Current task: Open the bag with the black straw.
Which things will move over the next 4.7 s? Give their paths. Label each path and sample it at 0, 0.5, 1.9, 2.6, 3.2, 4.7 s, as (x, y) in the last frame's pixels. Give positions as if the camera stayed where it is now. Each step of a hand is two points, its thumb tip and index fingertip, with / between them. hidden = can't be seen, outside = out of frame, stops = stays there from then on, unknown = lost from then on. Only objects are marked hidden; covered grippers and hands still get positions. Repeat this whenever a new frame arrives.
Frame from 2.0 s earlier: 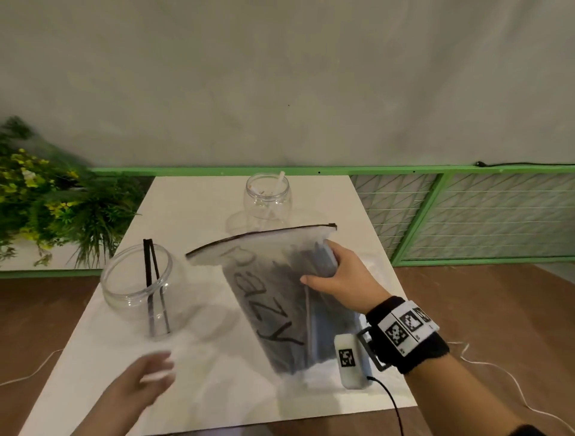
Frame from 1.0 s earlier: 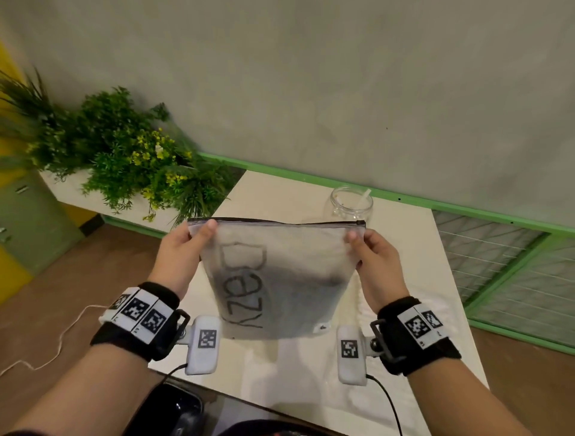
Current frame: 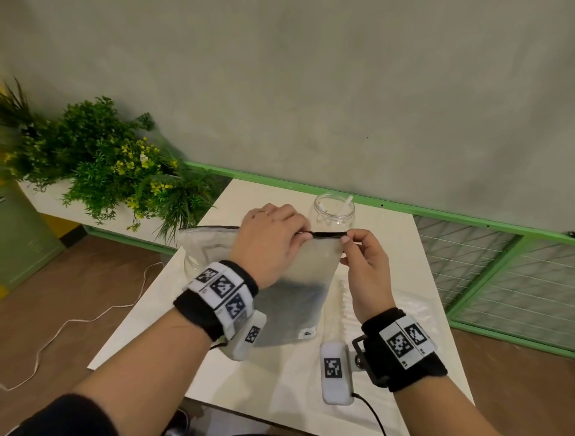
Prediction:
frosted plastic zip bag: (283, 288) (272, 285) (267, 296) (264, 304) (267, 304) (257, 328)
bundle of black straws: (289, 304) (280, 304) (266, 267) (263, 278) (271, 277) (264, 305)
left hand: (308, 232)/(303, 236) (185, 230)/(184, 232) (239, 282)/(240, 224) (258, 290)/(236, 226) (223, 269)/(237, 237) (211, 300)/(239, 280)
right hand: (346, 238)/(343, 239) (357, 233)/(356, 235) (318, 284)/(312, 274) (321, 312)/(299, 314) (327, 299)/(305, 283) (304, 301)/(285, 272)

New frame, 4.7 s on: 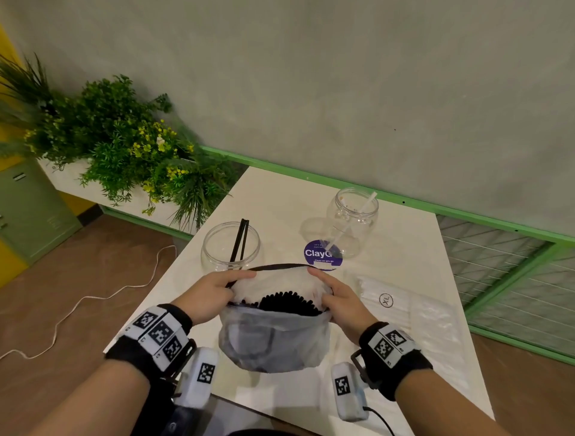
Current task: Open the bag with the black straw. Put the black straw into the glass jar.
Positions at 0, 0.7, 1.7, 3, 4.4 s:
frosted plastic zip bag: (275, 328) (278, 340) (278, 330) (274, 343) (268, 344)
bundle of black straws: (283, 305) (287, 308) (272, 287) (271, 294) (273, 292)
left hand: (229, 297)/(258, 278) (267, 324)/(267, 285) (268, 316)/(263, 259) (261, 329)/(257, 328) (258, 304)/(282, 277)
right hand: (324, 303)/(306, 272) (309, 303)/(296, 286) (302, 311)/(296, 287) (302, 332)/(290, 323) (273, 360)/(276, 319)

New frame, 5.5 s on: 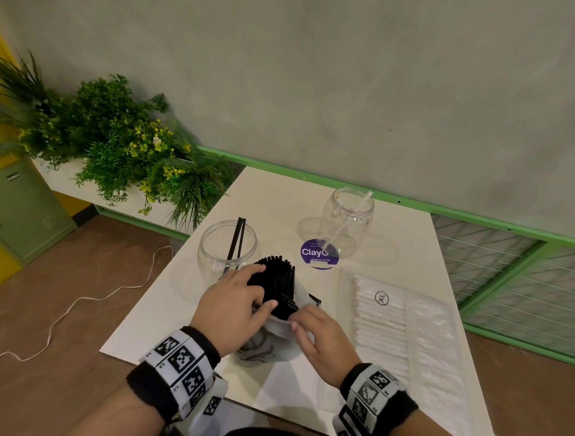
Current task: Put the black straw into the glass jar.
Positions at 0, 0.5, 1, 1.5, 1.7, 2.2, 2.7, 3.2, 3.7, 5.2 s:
frosted plastic zip bag: (270, 337) (274, 349) (291, 342) (294, 340) (292, 340) (293, 342) (278, 348) (273, 350) (264, 357) (279, 339)
bundle of black straws: (276, 286) (279, 298) (287, 298) (284, 296) (283, 297) (284, 296) (284, 291) (278, 295) (274, 296) (278, 289)
left hand: (278, 306)/(255, 315) (278, 327)/(284, 262) (286, 321)/(283, 266) (281, 321)/(277, 269) (280, 323)/(277, 270) (284, 317)/(280, 265) (282, 318)/(284, 265) (269, 331)/(279, 269) (270, 332)/(275, 269) (263, 315)/(265, 266)
right hand: (292, 324)/(288, 325) (286, 331)/(282, 303) (314, 292)/(318, 268) (324, 274)/(318, 256) (311, 285)/(303, 274) (310, 289)/(305, 271) (292, 320)/(283, 310) (279, 332)/(286, 307) (271, 337)/(280, 318) (304, 265)/(299, 260)

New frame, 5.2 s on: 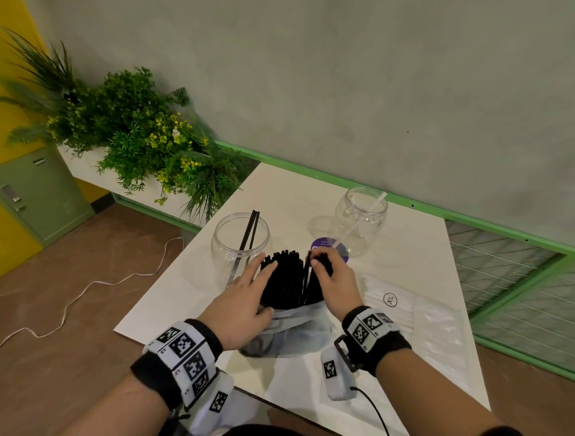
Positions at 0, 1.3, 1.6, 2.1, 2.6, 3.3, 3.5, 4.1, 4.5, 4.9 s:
frosted plastic zip bag: (287, 330) (278, 331) (271, 329) (270, 330) (271, 328) (269, 326) (272, 325) (271, 328) (272, 326) (268, 329)
bundle of black straws: (289, 281) (289, 275) (289, 278) (282, 282) (282, 280) (277, 280) (278, 278) (280, 278) (278, 280) (275, 279)
left hand: (273, 305)/(278, 258) (277, 306)/(282, 256) (274, 345)/(276, 291) (255, 322)/(252, 316) (248, 327)/(252, 316) (232, 324)/(239, 317) (260, 332)/(245, 326) (260, 308)/(263, 301) (251, 314)/(252, 315) (257, 314)/(254, 310)
right hand: (315, 260)/(311, 254) (274, 352)/(281, 312) (283, 346)/(288, 323) (288, 333)/(290, 329) (293, 332)/(288, 324) (288, 336)/(293, 331) (291, 336)/(295, 332) (289, 337)/(292, 333) (291, 336)/(291, 330) (270, 342)/(281, 331)

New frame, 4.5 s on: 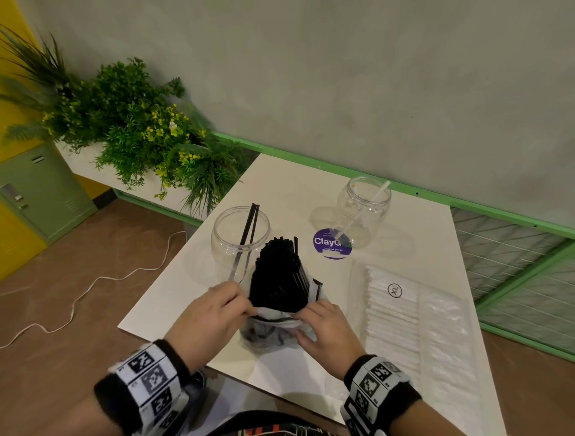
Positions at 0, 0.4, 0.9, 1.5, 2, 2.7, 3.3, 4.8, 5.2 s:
frosted plastic zip bag: (274, 322) (270, 325) (260, 332) (270, 331) (264, 328) (256, 320) (255, 306) (244, 309) (257, 303)
bundle of black straws: (279, 275) (275, 274) (270, 275) (274, 277) (280, 274) (267, 268) (272, 262) (259, 263) (276, 264)
left hand: (252, 311)/(252, 312) (258, 311)/(255, 307) (248, 299)/(236, 302) (240, 315)/(253, 303) (244, 300)/(247, 308) (248, 298)/(236, 291) (236, 283)/(229, 275) (234, 281)/(229, 271) (239, 275)/(230, 265)
right hand: (293, 331)/(293, 325) (272, 338)/(284, 326) (263, 330)/(247, 318) (287, 316)/(288, 288) (273, 316)/(281, 292) (263, 309)/(262, 288) (295, 261)/(314, 237) (268, 269)/(279, 240) (303, 260)/(306, 250)

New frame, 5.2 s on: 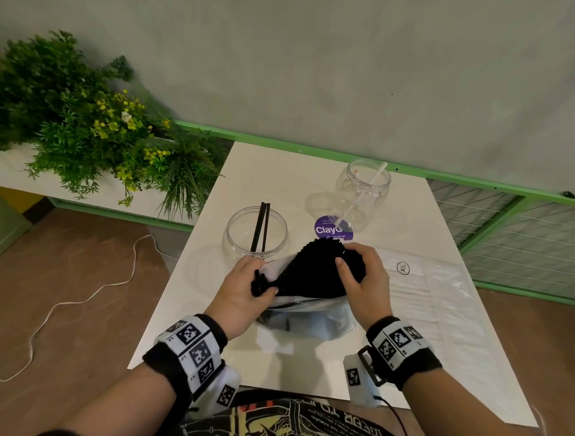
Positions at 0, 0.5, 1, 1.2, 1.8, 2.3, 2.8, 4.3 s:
frosted plastic zip bag: (304, 315) (307, 315) (298, 315) (292, 315) (295, 317) (289, 317) (305, 315) (306, 320)
bundle of black straws: (314, 270) (317, 266) (326, 263) (325, 264) (318, 265) (317, 261) (323, 261) (324, 264)
left hand: (274, 288)/(270, 280) (287, 282)/(285, 264) (292, 286)/(287, 270) (294, 285)/(288, 272) (289, 299)/(285, 273) (286, 300)/(290, 280) (288, 293)/(292, 275) (290, 298)/(297, 282)
right hand: (339, 260)/(342, 249) (338, 249)/(336, 243) (294, 332)/(305, 290) (300, 323)/(307, 296) (317, 308)/(317, 298) (294, 309)/(304, 283) (332, 276)/(351, 244) (331, 282)/(339, 263)

